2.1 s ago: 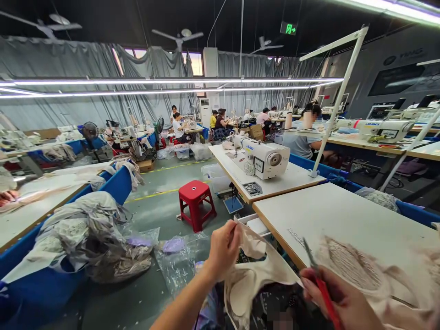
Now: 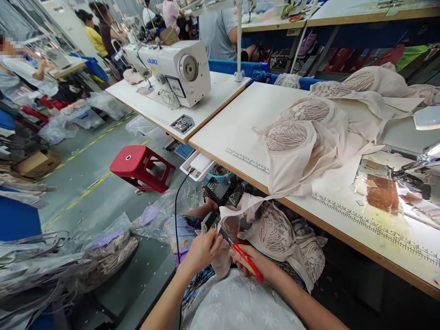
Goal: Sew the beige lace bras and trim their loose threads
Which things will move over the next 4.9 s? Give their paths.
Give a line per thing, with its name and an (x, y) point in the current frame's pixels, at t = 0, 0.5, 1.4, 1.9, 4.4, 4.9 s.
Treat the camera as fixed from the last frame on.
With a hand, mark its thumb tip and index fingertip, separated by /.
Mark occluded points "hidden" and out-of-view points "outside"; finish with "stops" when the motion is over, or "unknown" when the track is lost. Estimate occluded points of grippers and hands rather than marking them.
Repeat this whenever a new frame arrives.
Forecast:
red and yellow scissors: (241, 254) (242, 254) (250, 244) (246, 237) hidden hidden
left hand: (218, 236)/(216, 244) (226, 232)/(223, 244) (232, 240)/(228, 250) (233, 240)/(230, 249) unknown
right hand: (227, 251)/(236, 262) (229, 254)/(243, 260) (237, 238)/(240, 237) (230, 243)/(237, 242) unknown

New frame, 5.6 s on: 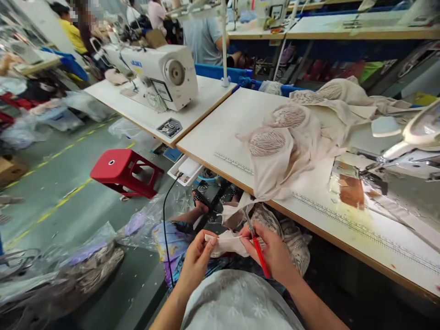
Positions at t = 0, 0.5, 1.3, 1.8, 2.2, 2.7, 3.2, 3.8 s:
red and yellow scissors: (256, 244) (260, 245) (238, 247) (261, 244) (260, 245) (269, 244) (267, 245) (265, 246)
beige lace bra: (235, 234) (237, 230) (246, 222) (244, 230) (245, 230) (247, 233) (246, 232) (244, 232)
left hand: (215, 237)/(216, 241) (216, 236)/(218, 239) (232, 247)/(247, 238) (237, 229)/(238, 232) (237, 233)/(239, 236) (239, 234)/(235, 239) (237, 232)/(235, 235) (238, 232)/(233, 237)
right hand: (240, 235)/(244, 239) (245, 238)/(251, 241) (245, 239)/(239, 242) (248, 237)/(250, 239) (250, 240)/(242, 229) (254, 233)/(257, 239) unknown

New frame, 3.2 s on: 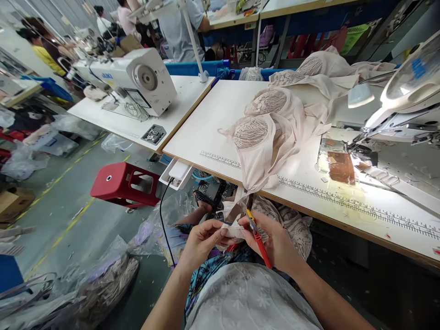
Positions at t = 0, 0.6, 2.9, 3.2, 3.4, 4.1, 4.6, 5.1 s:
red and yellow scissors: (258, 237) (256, 238) (399, 315) (312, 287) (309, 266) (257, 221) (228, 217) (230, 208)
beige lace bra: (237, 227) (235, 228) (287, 251) (267, 235) (266, 233) (255, 233) (214, 236) (208, 240)
left hand: (227, 229)/(229, 232) (227, 230)/(225, 235) (227, 256)/(242, 253) (238, 249)/(243, 233) (235, 210)/(232, 199) (223, 208)/(227, 213) (199, 219)/(202, 229) (177, 229)/(179, 237)

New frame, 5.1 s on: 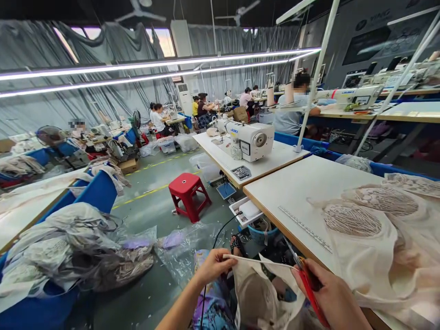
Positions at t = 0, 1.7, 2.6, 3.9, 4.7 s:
red and yellow scissors: (305, 280) hidden hidden outside outside
beige lace bra: (265, 293) (314, 325) (294, 317) (296, 321) (295, 325)
left hand: (240, 257)/(232, 266) (288, 279)/(281, 290) (291, 297)/(284, 306) (286, 298)/(276, 309) (288, 306)/(280, 314)

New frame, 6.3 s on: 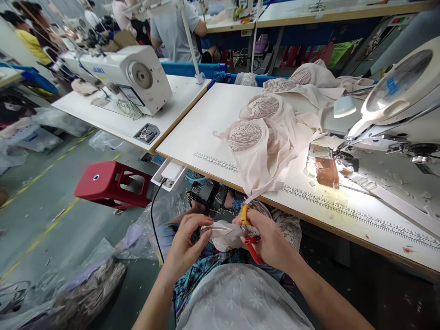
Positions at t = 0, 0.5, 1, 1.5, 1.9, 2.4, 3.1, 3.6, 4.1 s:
red and yellow scissors: (247, 233) (245, 230) (243, 227) (244, 229) (244, 230) (250, 227) (255, 229) (262, 222) (243, 240)
beige lace bra: (228, 235) (234, 228) (234, 230) (234, 229) (232, 232) (233, 238) (235, 239) (240, 239) (224, 264)
left hand: (213, 231)/(214, 228) (226, 225)/(229, 232) (227, 221)/(230, 224) (223, 219)/(224, 225) (223, 227)/(222, 228) (220, 228)/(217, 231) (224, 227)/(218, 232) (227, 231)/(220, 235) (215, 264)/(214, 250)

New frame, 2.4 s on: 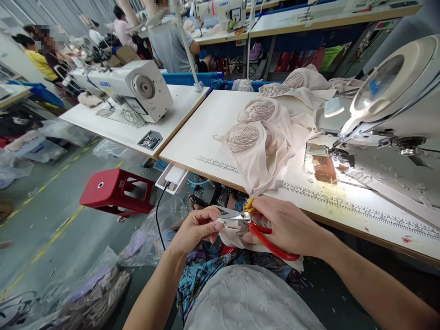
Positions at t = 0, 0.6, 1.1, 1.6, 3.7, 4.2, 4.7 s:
red and yellow scissors: (253, 223) (258, 225) (264, 218) (247, 239) (272, 203) (220, 205) (252, 261)
beige lace bra: (237, 234) (239, 234) (243, 234) (230, 261) hidden hidden hidden
beige lace bra: (261, 142) (261, 142) (261, 142) (261, 142) (229, 231) (245, 238) (247, 238)
left hand: (224, 225)/(221, 229) (228, 223)/(222, 229) (231, 226)/(224, 232) (221, 257)/(219, 245) (146, 207)/(153, 208) (215, 212)/(223, 219) (216, 226)/(213, 237)
right hand: (244, 232)/(257, 224) (250, 233)/(266, 223) (261, 220)/(278, 227) (236, 237)/(241, 236) (249, 209)/(252, 203) (211, 206)/(215, 205) (240, 266)/(252, 270)

